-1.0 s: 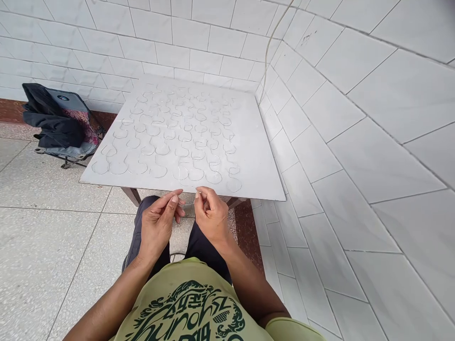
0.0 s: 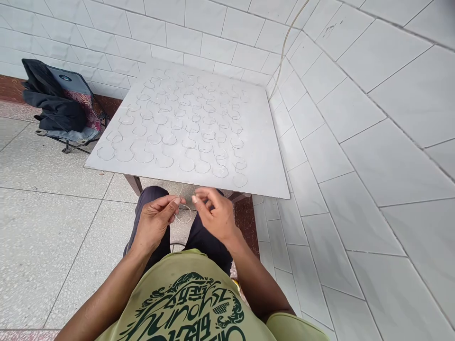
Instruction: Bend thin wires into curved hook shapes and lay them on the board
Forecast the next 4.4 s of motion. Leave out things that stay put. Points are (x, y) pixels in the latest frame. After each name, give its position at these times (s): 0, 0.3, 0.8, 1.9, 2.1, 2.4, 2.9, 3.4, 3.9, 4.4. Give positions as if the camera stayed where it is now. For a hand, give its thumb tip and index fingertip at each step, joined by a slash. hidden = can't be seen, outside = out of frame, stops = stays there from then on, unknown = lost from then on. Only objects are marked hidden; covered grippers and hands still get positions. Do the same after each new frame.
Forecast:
thin curved metal wire: (183, 206) (181, 206) (166, 231) (161, 235) (162, 232) (164, 235) (175, 224) (186, 209) (180, 209) (176, 212)
left hand: (181, 200)/(184, 200) (181, 205)/(185, 209) (178, 223)/(178, 231) (173, 228)/(174, 238) (170, 225)/(173, 234) (173, 228)/(175, 239) (176, 225)/(179, 233) (175, 220)/(180, 215) (165, 213)/(163, 231) (160, 212)/(152, 232)
right hand: (193, 199)/(192, 193) (192, 194)/(184, 190) (193, 211)/(186, 215) (193, 202)/(178, 212) (192, 210)/(180, 206) (187, 205)/(181, 215) (195, 200)/(178, 212) (190, 202)/(184, 209) (186, 205)/(181, 214) (185, 211)/(179, 222)

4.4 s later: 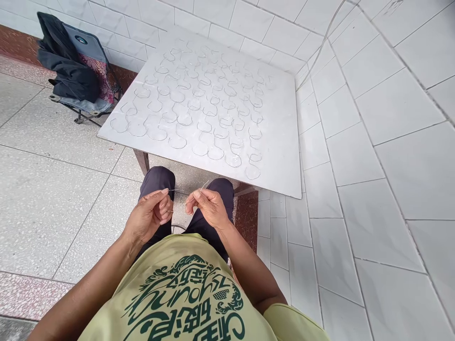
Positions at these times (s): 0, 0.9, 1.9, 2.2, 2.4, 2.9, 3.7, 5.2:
thin curved metal wire: (186, 192) (184, 185) (174, 188) (177, 193) (178, 195) (183, 201) (184, 193) (179, 197)
left hand: (170, 190)/(161, 209) (175, 191)/(177, 187) (171, 190)/(175, 190) (172, 193)/(176, 192) (175, 195)/(178, 191) (179, 195)/(185, 196) (184, 199)/(186, 205) (175, 194)/(179, 198)
right hand: (195, 193)/(188, 203) (186, 195)/(180, 194) (189, 196)/(180, 193) (190, 199)/(181, 195) (189, 202)/(180, 202) (190, 202)/(184, 203) (192, 196)/(187, 192) (196, 187)/(184, 191)

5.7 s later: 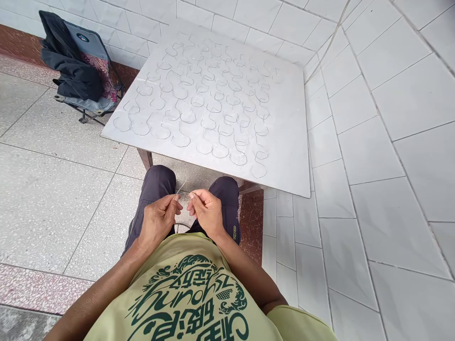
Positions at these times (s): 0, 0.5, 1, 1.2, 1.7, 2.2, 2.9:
thin curved metal wire: (182, 192) (183, 192) (185, 190) (184, 190) (183, 208) (184, 224) (192, 192)
left hand: (181, 200)/(184, 202) (176, 193)/(182, 193) (180, 195)/(182, 197) (180, 196)/(182, 200) (183, 202)/(184, 214) (185, 215)/(181, 228) (189, 195)/(186, 203)

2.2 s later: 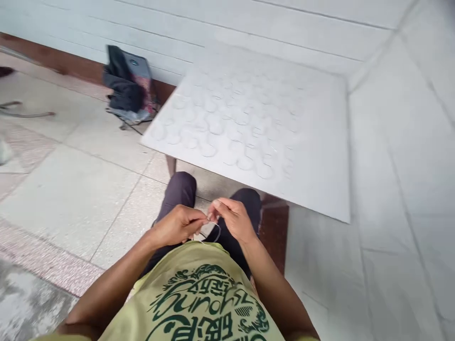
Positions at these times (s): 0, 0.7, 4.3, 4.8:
thin curved metal wire: (210, 230) (218, 200) (339, 79) (339, 79)
thin curved metal wire: hidden hidden (321, 103) (321, 138)
left hand: (209, 222)/(204, 234) (213, 202)/(210, 210) unknown
right hand: (215, 203)/(210, 215) (223, 201)/(216, 210) (323, 112)/(316, 114) (330, 148)/(321, 149)

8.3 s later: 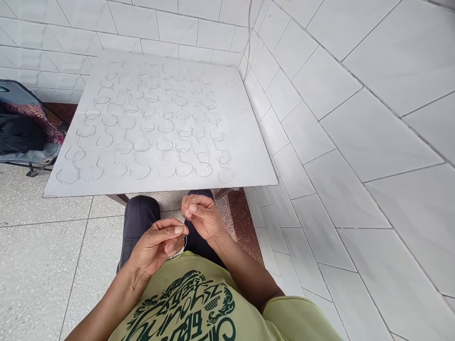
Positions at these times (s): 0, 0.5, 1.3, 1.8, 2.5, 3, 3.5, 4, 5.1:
thin curved metal wire: (183, 237) (183, 234) (175, 210) (175, 213) (178, 219) (175, 216) (175, 216) (184, 240) (173, 218)
left hand: (184, 227)/(188, 230) (182, 225)/(186, 226) (170, 211)/(175, 211) (169, 213)/(171, 214) (170, 222)/(174, 220) (173, 224)/(175, 215) (174, 222)/(180, 221) (178, 233)/(182, 245) (170, 219)/(175, 225)
right hand: (189, 207)/(190, 211) (191, 203)/(190, 204) (185, 217)/(186, 233) (186, 217)/(186, 226) (185, 215)/(177, 214) (184, 218)/(175, 211) (182, 219)/(173, 217) (184, 216)/(175, 220) (181, 225)/(182, 236)

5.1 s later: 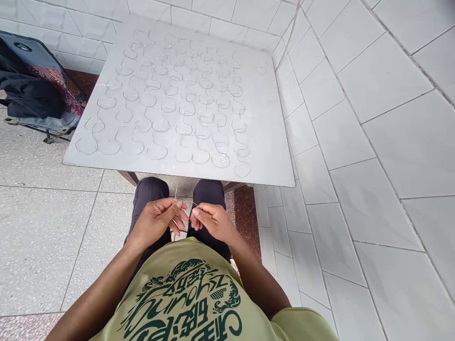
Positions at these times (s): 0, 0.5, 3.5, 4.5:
thin curved metal wire: (186, 203) (195, 196) (257, 73) (263, 74)
left hand: (185, 203)/(187, 209) (173, 199)/(181, 203) unknown
right hand: (195, 211)/(193, 221) (202, 202)/(200, 214) (258, 77)/(254, 77) (245, 91)/(238, 82)

